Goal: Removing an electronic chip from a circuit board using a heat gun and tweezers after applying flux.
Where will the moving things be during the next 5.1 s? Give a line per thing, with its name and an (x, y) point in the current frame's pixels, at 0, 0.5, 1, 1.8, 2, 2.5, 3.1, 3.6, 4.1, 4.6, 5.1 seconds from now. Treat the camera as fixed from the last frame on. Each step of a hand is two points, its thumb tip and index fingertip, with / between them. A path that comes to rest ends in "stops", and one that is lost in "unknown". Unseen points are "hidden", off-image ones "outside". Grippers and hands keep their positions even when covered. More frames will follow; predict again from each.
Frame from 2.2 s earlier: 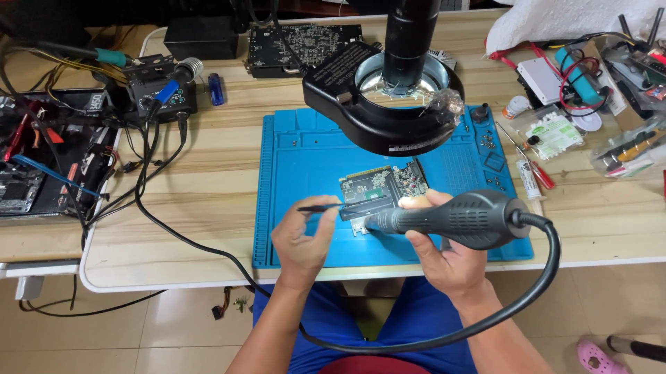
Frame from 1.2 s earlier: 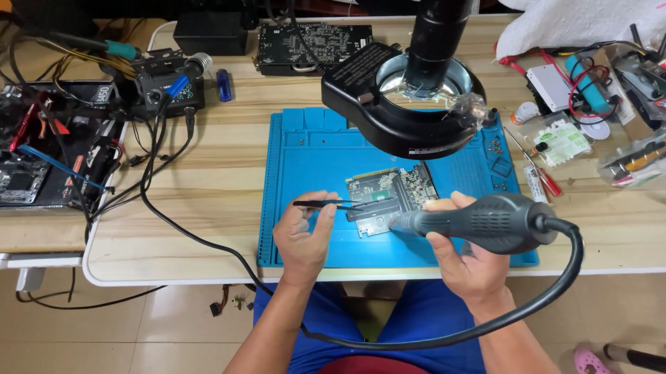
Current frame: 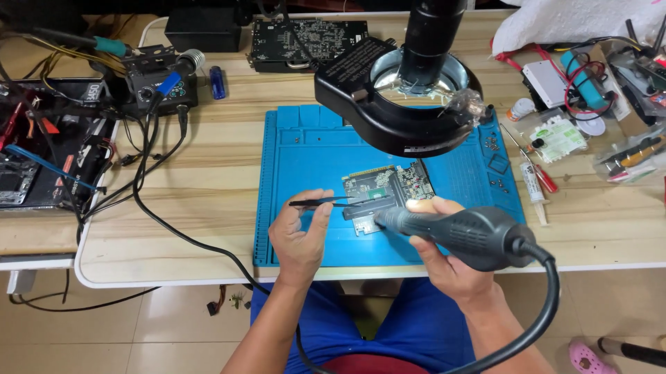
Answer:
black tweezers: (323, 202) (321, 201) (323, 202) (328, 204) (329, 203) (327, 204) (277, 211) (283, 210) (282, 210) (282, 210) (307, 204)
left hand: (326, 203)/(322, 193) (326, 203)/(323, 192) (325, 202)/(324, 193) (332, 207)/(328, 194) (331, 207)/(327, 194) (331, 208)/(327, 194) (279, 213)/(276, 203) (285, 212)/(281, 207) (284, 213)/(281, 204) (285, 212)/(282, 203) (313, 205)/(310, 191)
right hand: (410, 238)/(435, 198) (414, 237)/(439, 196) (409, 239)/(434, 196) (410, 233)/(436, 191) (411, 242)/(437, 197) (417, 236)/(441, 195) (418, 236)/(443, 196) (411, 244)/(425, 206) (424, 235)/(444, 200) (421, 243)/(438, 202) (423, 236)/(449, 197)

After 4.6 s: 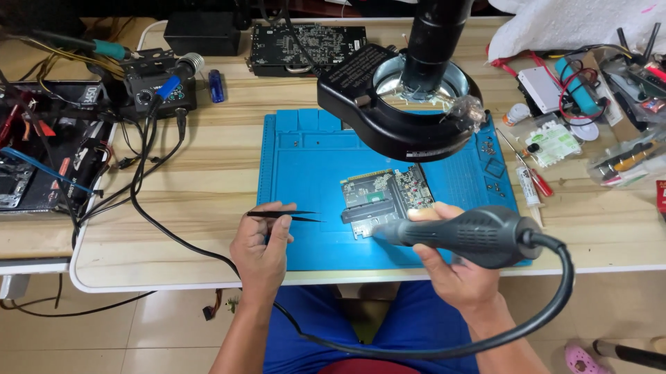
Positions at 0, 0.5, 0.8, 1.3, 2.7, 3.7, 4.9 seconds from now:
black tweezers: (282, 215) (307, 209) (340, 203) (333, 203) (309, 198) (297, 193) (308, 191)
left hand: (285, 217)/(281, 208) (313, 210)/(310, 197) (344, 205)/(340, 191) (335, 205)/(332, 190) (308, 200)/(305, 189) (296, 196)/(289, 177) (312, 194)/(309, 183)
right hand: (421, 248)/(438, 208) (422, 241)/(449, 203) (425, 237)/(451, 201) (420, 241)/(445, 199) (414, 244)/(437, 201) (413, 244)/(441, 200) (414, 241)/(442, 199)

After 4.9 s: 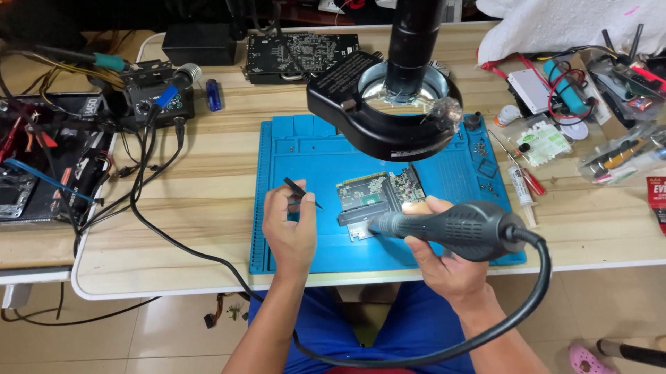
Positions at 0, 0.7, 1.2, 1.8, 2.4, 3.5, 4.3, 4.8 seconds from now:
black heat gun: (450, 230) (451, 228) (460, 227) (457, 236) (461, 237) (470, 231) (463, 228) (460, 227)
black tweezers: (303, 193) (300, 193) (304, 198) (316, 203) (319, 204) (329, 207) (350, 220) (351, 221)
left hand: (307, 197)/(304, 186) (308, 195)/(305, 192) (309, 201)/(306, 190) (326, 205)/(321, 194) (327, 206)/(323, 193) (335, 210)/(331, 198) (355, 223)/(356, 214) (356, 223)/(359, 216)
right hand: (407, 239)/(432, 197) (415, 243)/(432, 204) (415, 236)/(441, 196) (411, 242)/(436, 200) (415, 246)/(441, 201) (430, 240)/(452, 199) (423, 238)/(445, 198) (422, 237)/(444, 198)

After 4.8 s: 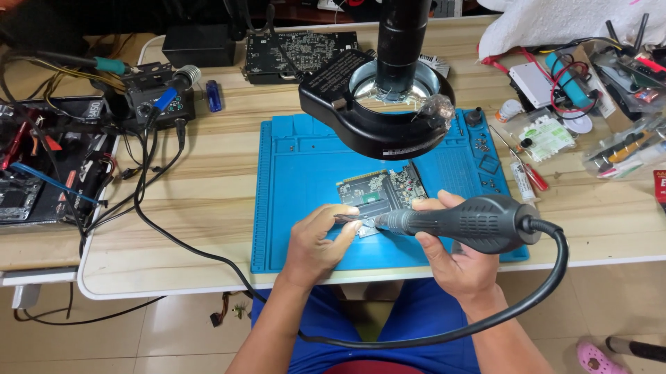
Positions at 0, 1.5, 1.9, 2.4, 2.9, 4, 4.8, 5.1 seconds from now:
black heat gun: (460, 223) (457, 223) (456, 223) (457, 223) (460, 222) (459, 221) (439, 221) (442, 219)
black tweezers: (351, 219) (351, 219) (352, 219) (352, 219) (352, 219) (350, 220) (309, 205) (301, 204)
left hand: (356, 221)/(358, 213) (355, 222)/(358, 214) (356, 221)/(358, 214) (355, 221)/(357, 214) (355, 221)/(357, 213) (355, 221)/(357, 214) (318, 203)/(315, 196) (303, 205)/(304, 195)
right hand: (421, 234)/(443, 194) (418, 235)/(441, 194) (418, 234)/(440, 193) (418, 234)/(441, 194) (420, 233)/(443, 192) (420, 233)/(441, 193) (399, 237)/(420, 191) (403, 235)/(424, 191)

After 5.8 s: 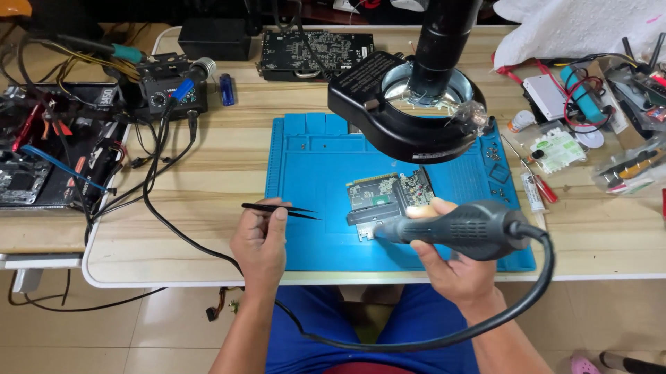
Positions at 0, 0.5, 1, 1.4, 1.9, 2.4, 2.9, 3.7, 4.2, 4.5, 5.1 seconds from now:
black heat gun: (455, 230) (459, 232) (466, 233) (470, 231) (465, 235) (456, 237) (451, 234) (460, 237) (473, 237) (473, 230) (478, 228)
black tweezers: (279, 210) (279, 211) (278, 210) (279, 211) (280, 212) (281, 212) (280, 212) (293, 216) (333, 213) (342, 212) (354, 223)
left hand: (281, 209)/(281, 203) (281, 212)/(281, 205) (278, 211)/(280, 204) (280, 211)/(281, 204) (281, 213)/(282, 206) (281, 213)/(284, 209) (280, 213)/(282, 207) (297, 218)/(297, 223) (341, 218)/(342, 216) (347, 217)/(348, 213) (357, 227)/(358, 216)
right hand: (411, 242)/(438, 198) (415, 240)/(441, 198) (426, 246)/(446, 205) (427, 239)/(452, 200) (421, 246)/(446, 205) (417, 250)/(436, 209) (414, 248)/(432, 208) (422, 250)/(442, 210) (430, 245)/(454, 207) (432, 243)/(451, 203) (435, 237)/(458, 199)

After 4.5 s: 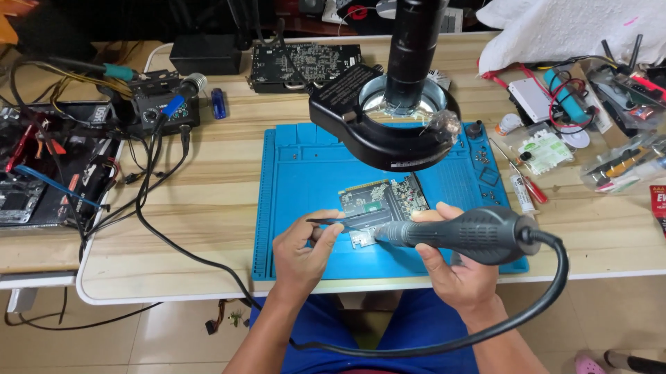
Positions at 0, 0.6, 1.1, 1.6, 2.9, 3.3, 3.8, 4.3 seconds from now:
black tweezers: (333, 221) (345, 231) hidden hidden (345, 239) stops
left hand: (338, 226)/(339, 221) (348, 236)/(349, 225) unknown

